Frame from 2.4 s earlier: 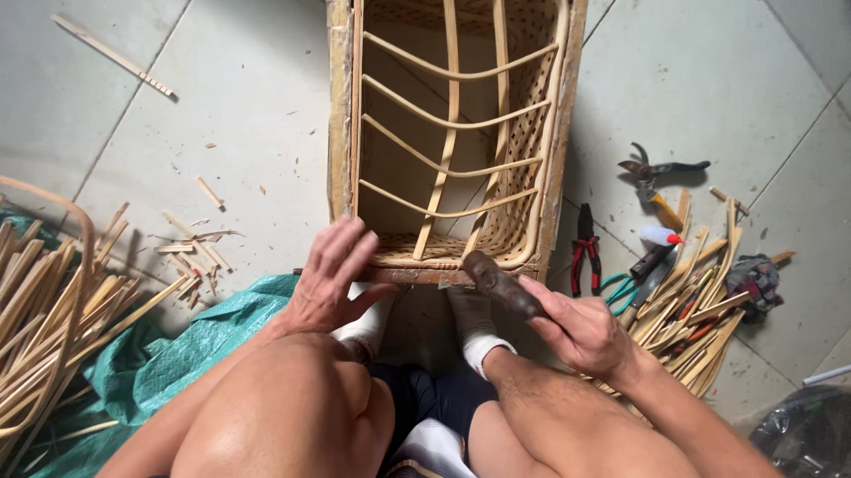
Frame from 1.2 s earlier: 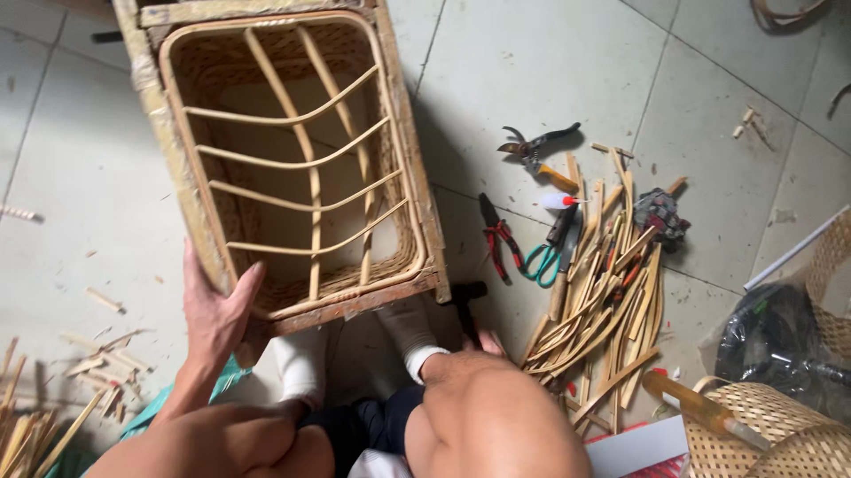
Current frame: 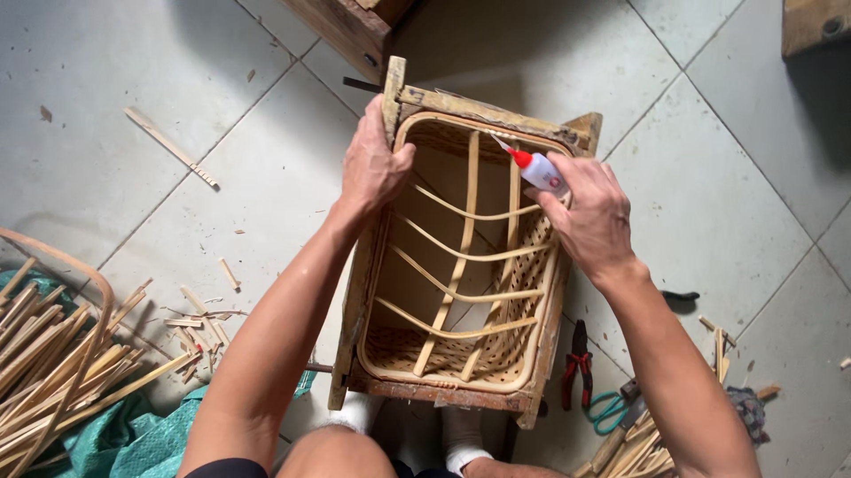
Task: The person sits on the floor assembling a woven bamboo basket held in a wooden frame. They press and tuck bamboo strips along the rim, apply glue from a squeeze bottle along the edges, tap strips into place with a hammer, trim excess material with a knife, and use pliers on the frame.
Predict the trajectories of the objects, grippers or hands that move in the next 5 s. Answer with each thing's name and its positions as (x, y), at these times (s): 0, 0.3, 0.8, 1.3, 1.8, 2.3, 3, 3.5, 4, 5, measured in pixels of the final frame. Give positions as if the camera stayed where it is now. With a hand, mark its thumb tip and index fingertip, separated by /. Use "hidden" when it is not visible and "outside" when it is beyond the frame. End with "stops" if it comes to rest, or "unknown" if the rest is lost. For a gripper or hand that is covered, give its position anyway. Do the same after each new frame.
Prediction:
glue bottle with red cap: (537, 169) (514, 145) (509, 133) (512, 131) (541, 141) (571, 150) (602, 155) (578, 267) (565, 250) (544, 345)
left hand: (409, 142)/(385, 85) (411, 147)/(384, 90) (412, 150)/(385, 93) (414, 150)/(385, 95) (406, 149)/(384, 95) (403, 149)/(383, 94) (396, 149)/(378, 94) (389, 145)/(373, 95) (393, 143)/(376, 100) (394, 138)/(374, 93)
right hand: (536, 195)/(550, 157) (519, 167)/(530, 130) (515, 145)/(525, 116) (525, 141)/(530, 117) (549, 151)/(557, 125) (573, 160)/(585, 134) (605, 164)/(617, 146) (574, 271)/(568, 265) (565, 251)/(561, 263) (543, 349)/(540, 354)

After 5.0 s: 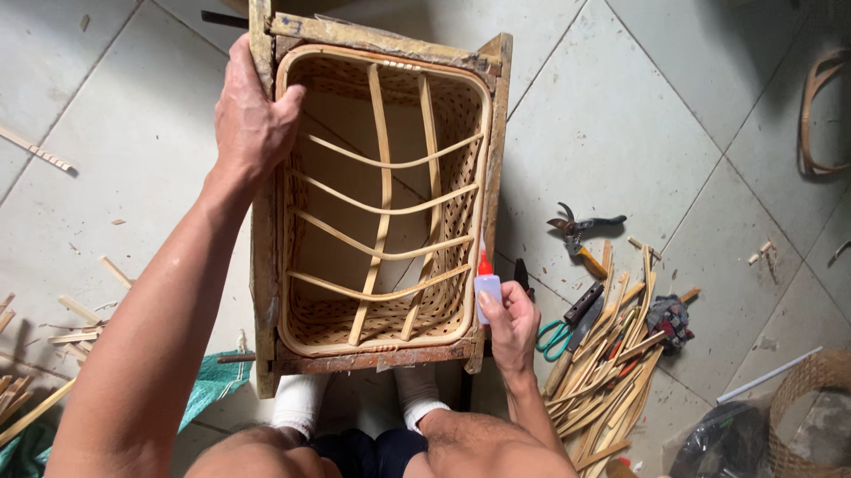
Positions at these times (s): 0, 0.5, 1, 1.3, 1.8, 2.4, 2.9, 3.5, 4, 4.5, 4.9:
woven bamboo basket in wooden frame: (380, 197) (381, 191) (379, 188) (379, 186) (379, 194) (386, 189) (395, 189) (402, 183) (408, 186) (410, 185) (414, 178)
glue bottle with red cap: (487, 289) (483, 317) (479, 327) (476, 360) (483, 354) (485, 342) (453, 340) (427, 341) (404, 343) (393, 341) (383, 270)
left hand: (292, 88)/(255, 33) (290, 84)/(255, 29) (290, 79)/(251, 19) (292, 72)/(251, 31) (288, 324)/(249, 249) (297, 343)/(256, 272) (306, 340)/(264, 269) (308, 343)/(271, 275) (306, 348)/(278, 278) (309, 345)/(283, 277) (301, 322)/(290, 279)
right hand: (486, 293)/(485, 298) (482, 319)/(483, 326) (476, 332)/(478, 342) (474, 364)/(476, 372) (490, 372)/(495, 339) (501, 358)/(495, 328) (471, 354)/(462, 323) (447, 356)/(436, 325) (424, 358)/(410, 326) (414, 358)/(399, 324) (403, 269)/(380, 248)

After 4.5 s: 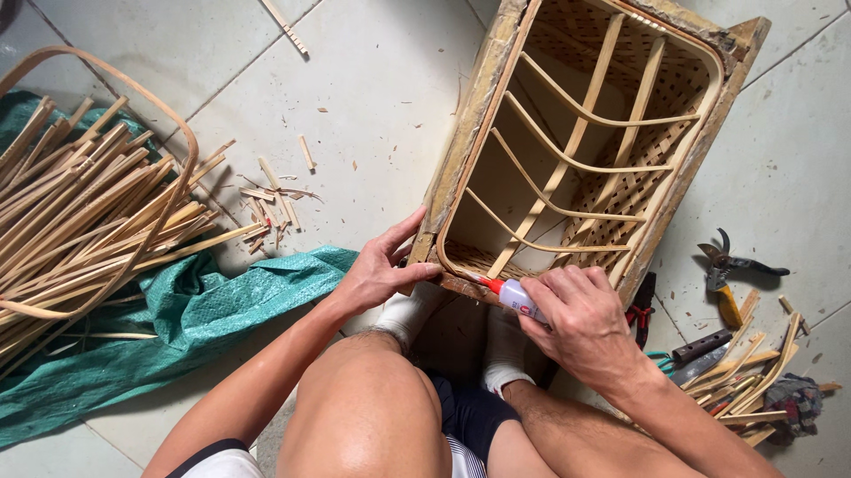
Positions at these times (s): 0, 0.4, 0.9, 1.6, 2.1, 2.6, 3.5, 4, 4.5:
woven bamboo basket in wooden frame: (578, 157) (581, 152) (583, 152) (582, 154) (575, 159) (568, 172) (561, 178) stops
glue bottle with red cap: (515, 296) (534, 224) (482, 193) (519, 124) (508, 116) (539, 56) (536, 35) outside outside
left hand: (435, 271)/(426, 205) (431, 250)/(427, 212) (433, 251)/(431, 215) (433, 253)/(431, 218) (433, 256)/(430, 221) (431, 259)/(429, 223) (426, 263)/(426, 226) (421, 264)/(420, 228) (419, 263)/(417, 227)
right hand: (527, 320)/(528, 281) (552, 231)/(543, 201) (506, 181)/(478, 167) (540, 104)/(518, 95) (517, 103)/(505, 91) (552, 32)/(536, 32) (535, 16)/(533, 8) outside outside

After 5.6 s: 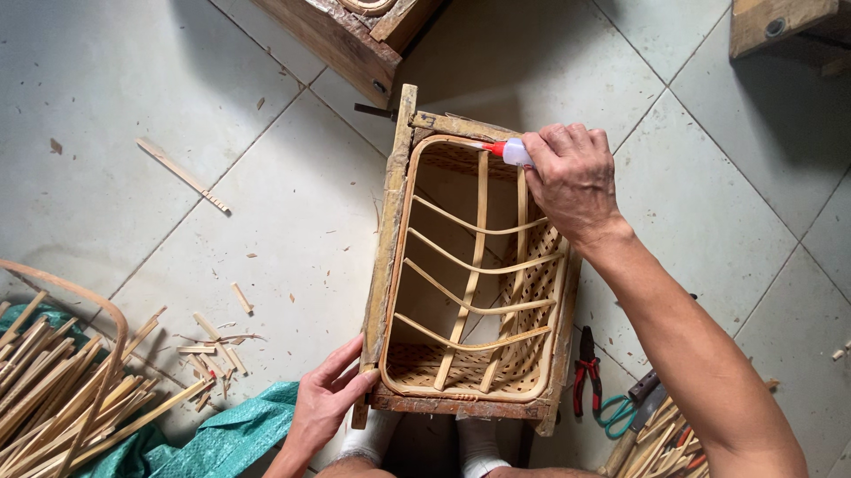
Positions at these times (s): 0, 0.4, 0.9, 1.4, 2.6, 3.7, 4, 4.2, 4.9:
woven bamboo basket in wooden frame: (472, 266) (475, 267) (472, 268) (468, 266) (458, 259) (464, 250) stops
glue bottle with red cap: (513, 151) (550, 161) (564, 161) (579, 164) (568, 254) (558, 347) (556, 349) (551, 386) (546, 418)
left hand: (371, 376)/(363, 335) (369, 378)/(362, 336) (368, 378)/(360, 337) (364, 375)/(357, 338) (349, 376)/(344, 336) (356, 370)/(352, 330) (357, 370)/(352, 329) (355, 369)/(350, 329) (389, 382)/(353, 314)
right hand: (529, 158)/(528, 141) (562, 172)/(563, 148) (575, 168)/(578, 150) (591, 171)/(591, 155) (575, 254)/(564, 263) (561, 351)/(554, 356) (559, 353)/(552, 360) (555, 385)/(546, 386) (543, 421)/(539, 417)

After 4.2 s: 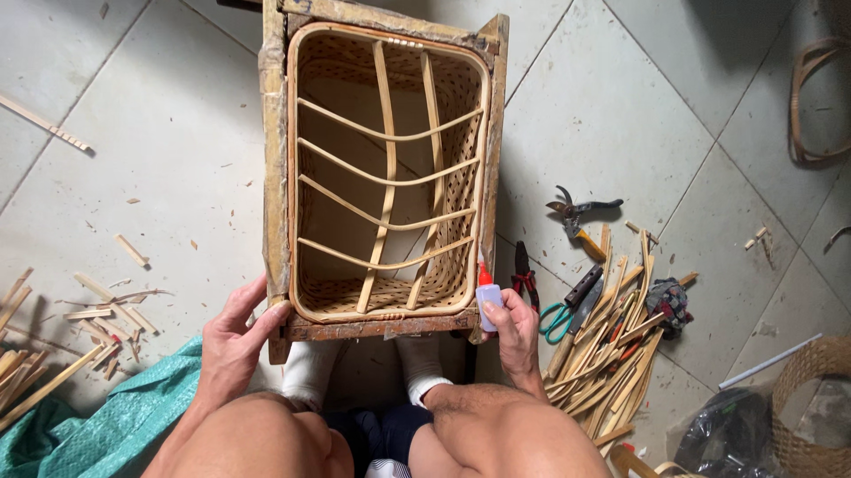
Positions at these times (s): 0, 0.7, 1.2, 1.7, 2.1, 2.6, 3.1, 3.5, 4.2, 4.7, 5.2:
woven bamboo basket in wooden frame: (386, 170) (384, 167) (394, 159) (392, 163) (400, 160) (406, 160) (411, 156) stops
glue bottle with red cap: (488, 301) (487, 333) (494, 311) (485, 308) (470, 310) (450, 309) (435, 309) (420, 308) (358, 210) (326, 224) (341, 152)
left hand: (281, 312)/(271, 272) (320, 319)/(271, 254) (326, 299)/(275, 232) (325, 303)/(275, 232) (332, 310)/(276, 232) (331, 311)/(282, 230) (326, 308)/(288, 228) (323, 308)/(292, 235) (311, 278)/(302, 241) stops
right hand: (491, 299)/(484, 303) (484, 336)/(481, 334) (500, 327)/(505, 292) (501, 324)/(495, 293) (484, 327)/(477, 295) (467, 327)/(458, 292) (452, 328)/(440, 293) (437, 325)/(424, 289) (380, 186)/(348, 182) (344, 204)/(308, 200) (356, 124)/(324, 125)

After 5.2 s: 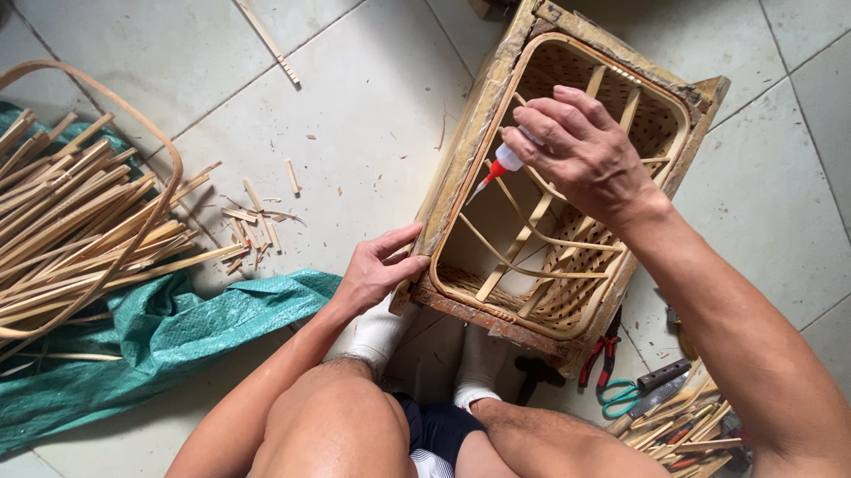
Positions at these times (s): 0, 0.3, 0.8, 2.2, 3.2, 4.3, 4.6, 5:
woven bamboo basket in wooden frame: (558, 183) (556, 185) (553, 195) (545, 204) (529, 202) (520, 198) (517, 197) (501, 194)
glue bottle with red cap: (507, 158) (493, 157) (534, 98) (550, 44) (631, 96) (653, 102) (686, 115) (622, 243)
left hand: (421, 260)/(422, 226) (421, 262)/(422, 228) (418, 267)/(420, 232) (415, 271)/(418, 235) (403, 263)/(407, 227) (395, 258)/(399, 226) (389, 257)/(393, 226) (378, 254)/(382, 226)
right hand: (531, 139)/(506, 130) (513, 140)/(494, 129) (556, 77)/(536, 68) (570, 16)/(556, 11) (631, 117)/(648, 86) (664, 113)/(677, 92) (673, 134)/(695, 114) (629, 246)/(608, 245)

